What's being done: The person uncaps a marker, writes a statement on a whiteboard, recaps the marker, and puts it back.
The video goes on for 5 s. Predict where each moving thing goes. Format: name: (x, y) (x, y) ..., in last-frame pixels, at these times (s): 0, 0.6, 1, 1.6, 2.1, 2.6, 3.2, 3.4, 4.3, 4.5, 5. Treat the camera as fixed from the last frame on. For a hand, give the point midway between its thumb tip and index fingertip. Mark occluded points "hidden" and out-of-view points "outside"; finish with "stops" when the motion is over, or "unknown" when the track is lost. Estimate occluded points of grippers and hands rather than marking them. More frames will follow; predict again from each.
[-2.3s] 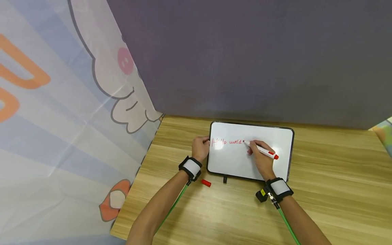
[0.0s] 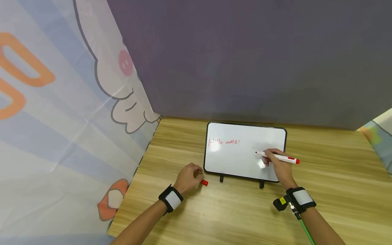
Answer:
white and red marker: (279, 157) (288, 162) (285, 163) (275, 167) (260, 168) (250, 170) (247, 170) (246, 169) (243, 170) (241, 173) (238, 175)
red marker cap: (204, 182) (203, 182) (202, 180) (211, 171) (221, 169) (223, 169) (226, 170) (225, 169) (224, 170) (223, 172) (220, 172)
left hand: (202, 177) (206, 187) (204, 184) (214, 175) (225, 173) (227, 173) (231, 174) (230, 174) (226, 175) (224, 177) (225, 178)
right hand: (268, 153) (276, 158) (275, 160) (265, 164) (249, 167) (239, 170) (236, 170) (236, 170) (239, 171) (238, 174) (233, 175)

